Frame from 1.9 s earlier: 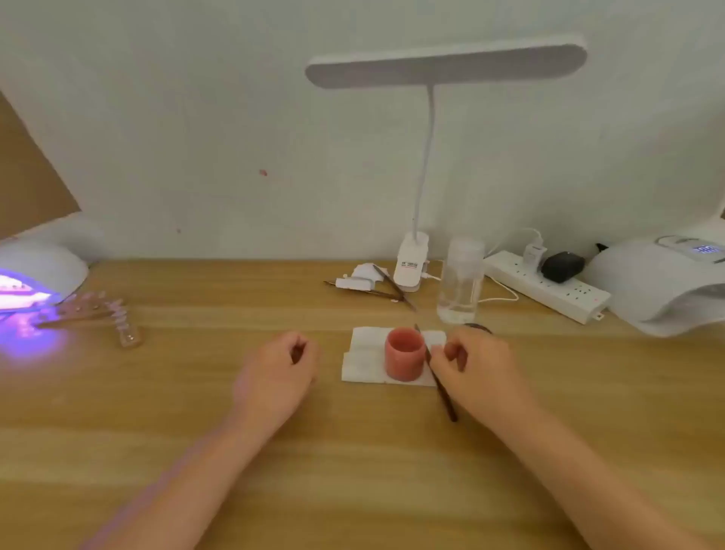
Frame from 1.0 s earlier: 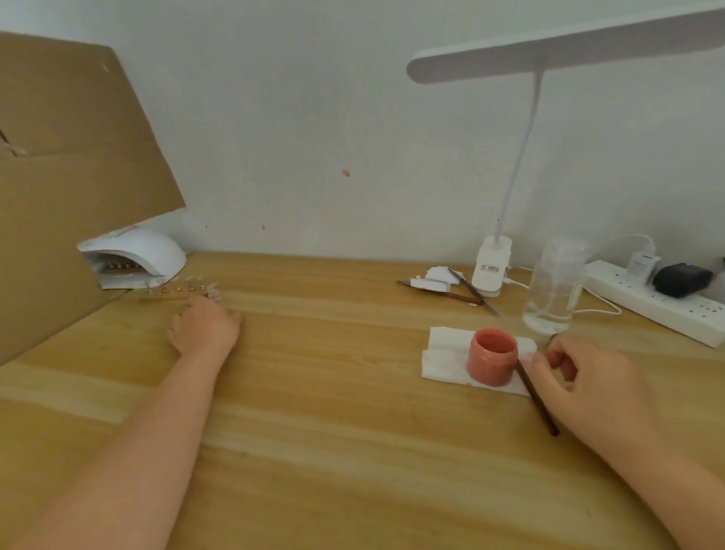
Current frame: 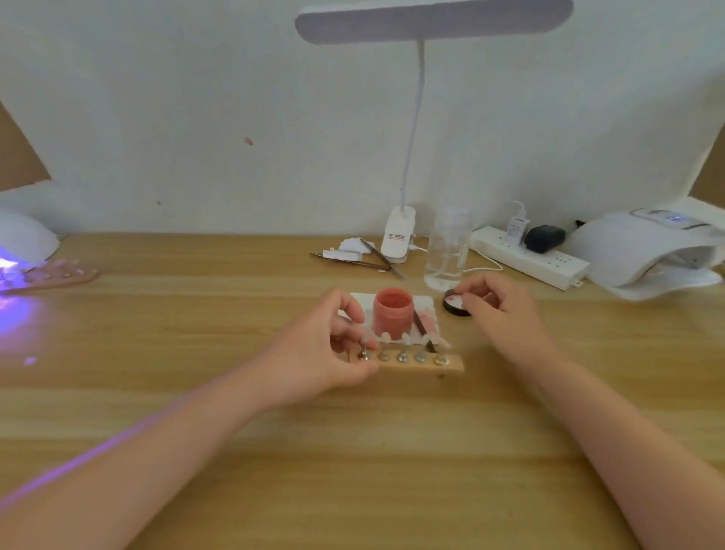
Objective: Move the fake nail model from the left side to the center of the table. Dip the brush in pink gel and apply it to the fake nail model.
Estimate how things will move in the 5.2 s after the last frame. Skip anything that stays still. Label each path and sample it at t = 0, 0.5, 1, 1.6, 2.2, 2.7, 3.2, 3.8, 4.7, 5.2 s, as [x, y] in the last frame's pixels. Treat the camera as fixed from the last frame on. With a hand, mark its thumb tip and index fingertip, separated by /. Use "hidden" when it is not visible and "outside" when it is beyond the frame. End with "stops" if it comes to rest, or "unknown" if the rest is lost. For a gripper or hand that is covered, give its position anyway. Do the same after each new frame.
wooden fake nail stand: [404, 362] [362, 357] [385, 369] [387, 368] [395, 370] stops
brown nail brush: [423, 331] [423, 331] [429, 335] [448, 313] [368, 326] [310, 208] [384, 249] [377, 245] [340, 244] [326, 245]
fake nail tip on metal peg: [441, 354] [396, 351] [418, 359] stops
left hand: [377, 367]/[358, 325] [333, 363]/[312, 322] [355, 381]/[350, 345] [359, 384]/[355, 343] [364, 320]/[371, 308] [316, 200]/[330, 208] [389, 243]/[394, 255] [380, 238]/[385, 253] [338, 236]/[352, 242] [323, 236]/[337, 240]
right hand: [459, 294]/[452, 295] [422, 319]/[448, 336] [428, 344]/[455, 351] [441, 319]/[474, 326] [368, 343]/[416, 364] [424, 353]/[436, 334] [411, 376]/[428, 356] [408, 372]/[426, 357] [411, 366]/[428, 353] [412, 368]/[429, 356]

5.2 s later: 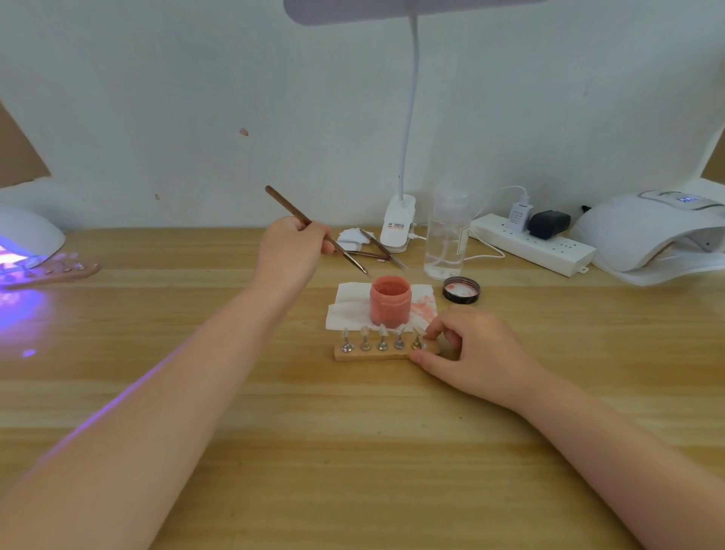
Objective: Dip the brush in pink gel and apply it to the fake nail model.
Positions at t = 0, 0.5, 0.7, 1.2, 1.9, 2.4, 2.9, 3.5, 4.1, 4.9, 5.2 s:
brown nail brush: [318, 231] [317, 236] [327, 244] [311, 247] [325, 275] [334, 306] [357, 334] [360, 338] [367, 340] [361, 350] [360, 343]
fake nail tip on metal peg: [417, 339] [417, 339] [417, 339] [417, 339] [417, 335] [421, 335] [433, 305] [435, 288] [426, 298] stops
left hand: [317, 223]/[331, 227] [316, 230]/[330, 232] [327, 235]/[339, 243] [313, 242]/[321, 251] [341, 261]/[346, 269] [361, 293]/[370, 300] [382, 320]/[395, 311] [392, 319]/[396, 308] [391, 326]/[403, 315] [385, 332]/[390, 339] [390, 323]/[393, 324]
right hand: [409, 355]/[427, 344] [408, 353]/[424, 342] [408, 354]/[425, 343] [409, 354]/[425, 342] [416, 341]/[425, 349] [420, 340]/[427, 346] [432, 314]/[428, 315] [434, 296]/[430, 287] [426, 306]/[424, 295] stops

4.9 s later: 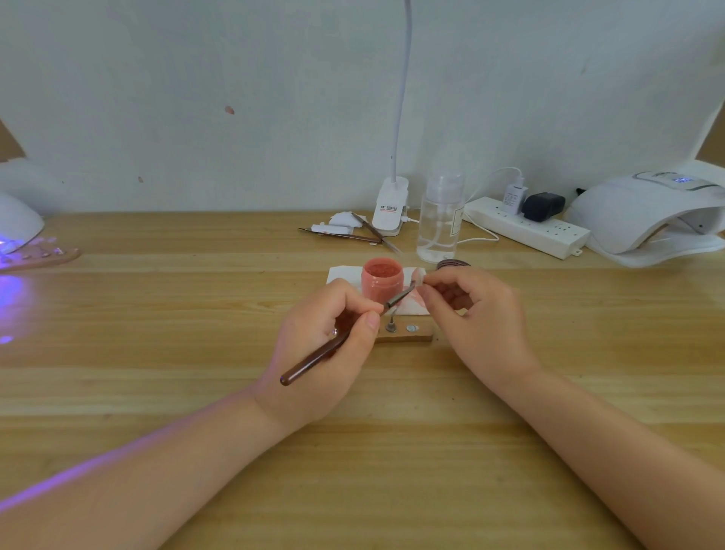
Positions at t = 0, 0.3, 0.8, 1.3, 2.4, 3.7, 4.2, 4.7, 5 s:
brown nail brush: [350, 331] [350, 324] [357, 327] [349, 328] [343, 318] [344, 327] [343, 322] [352, 319] [355, 329]
left hand: [375, 312]/[381, 319] [380, 303]/[383, 303] [381, 311]/[391, 305] [379, 305]/[383, 306] [372, 296]/[377, 304] [374, 303]/[383, 305] [374, 298]/[377, 315] [382, 303]/[388, 300] [383, 312]/[393, 314]

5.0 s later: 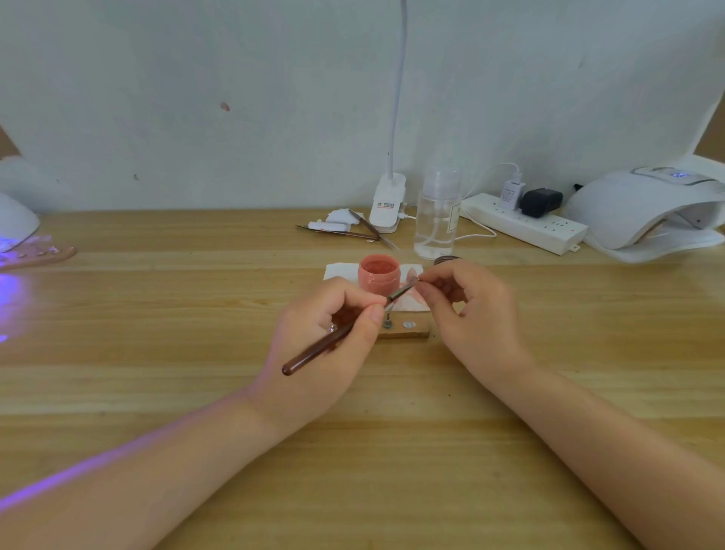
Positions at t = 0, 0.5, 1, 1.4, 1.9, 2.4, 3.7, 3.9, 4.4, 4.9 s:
brown nail brush: [350, 325] [344, 312] [334, 308] [337, 322] [334, 315] [327, 302] [349, 319] [343, 329] stops
left hand: [378, 309]/[388, 311] [376, 294]/[381, 294] [365, 283]/[369, 293] [366, 299]/[369, 316] [364, 291]/[370, 304] [346, 276]/[356, 290] [379, 300]/[386, 299] [374, 302]/[375, 313] [374, 311]/[380, 317] [373, 310]/[380, 317]

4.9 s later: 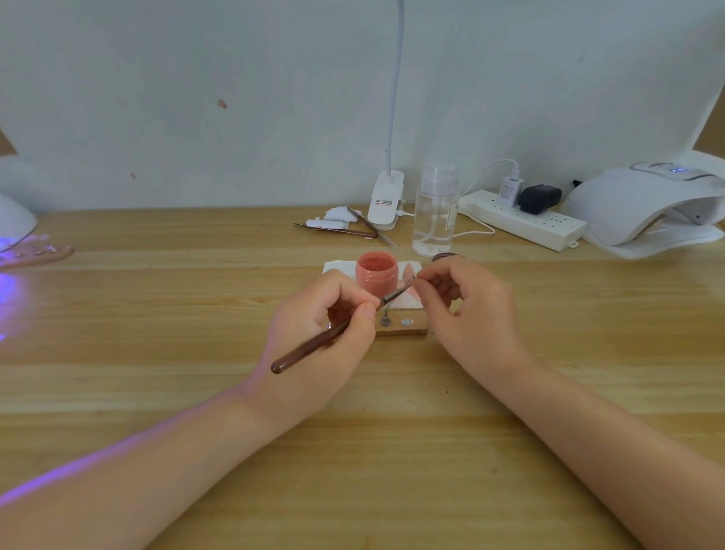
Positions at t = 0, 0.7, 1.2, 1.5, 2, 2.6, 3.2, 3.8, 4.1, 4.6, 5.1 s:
brown nail brush: [343, 327] [329, 322] [330, 318] [332, 303] [327, 297] [309, 291] [310, 279] [359, 212] [365, 223] [302, 220] [289, 224]
fake nail tip on metal peg: [409, 274] [409, 272] [409, 272] [409, 273] [413, 270] [422, 262] [423, 262] [413, 269] stops
left hand: [370, 307]/[377, 314] [362, 292]/[366, 300] [365, 290]/[359, 310] [366, 278]/[368, 291] [350, 271]/[358, 284] [334, 269]/[341, 282] [334, 257]/[343, 270] [375, 208]/[356, 228] [379, 227]/[365, 248] [315, 219]/[317, 224] [301, 218]/[303, 224]
right hand: [417, 282]/[414, 281] [415, 283]/[413, 280] [415, 283]/[413, 281] [414, 283]/[410, 281] [414, 279]/[411, 276] [427, 267]/[423, 257] [421, 269]/[424, 266] [414, 278]/[411, 272] stops

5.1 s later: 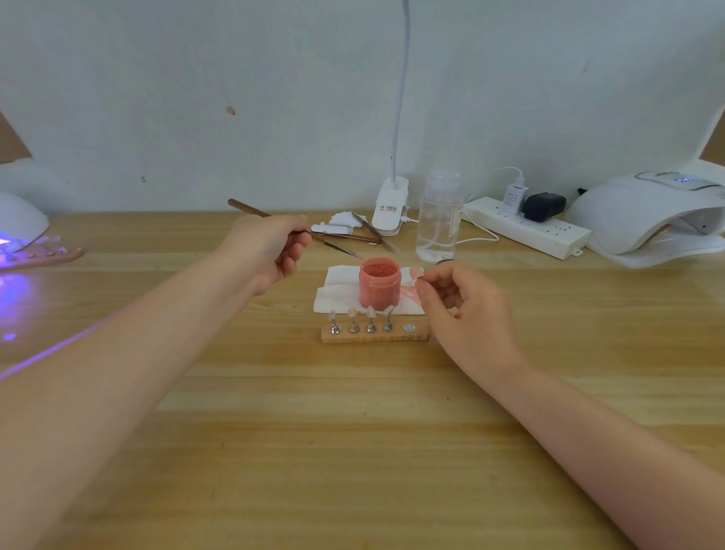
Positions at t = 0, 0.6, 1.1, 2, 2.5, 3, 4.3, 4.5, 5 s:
brown nail brush: [294, 229] [303, 236] [308, 236] [367, 324] [357, 339] [365, 333] [347, 309] [344, 324] [355, 320]
left hand: [306, 224]/[308, 230] [314, 231]/[314, 238] [334, 222]/[336, 227] [389, 304]/[390, 300] [380, 314]/[378, 318] [388, 312]/[386, 313] [378, 298]/[378, 295] [376, 306]/[374, 310] [383, 310]/[386, 310]

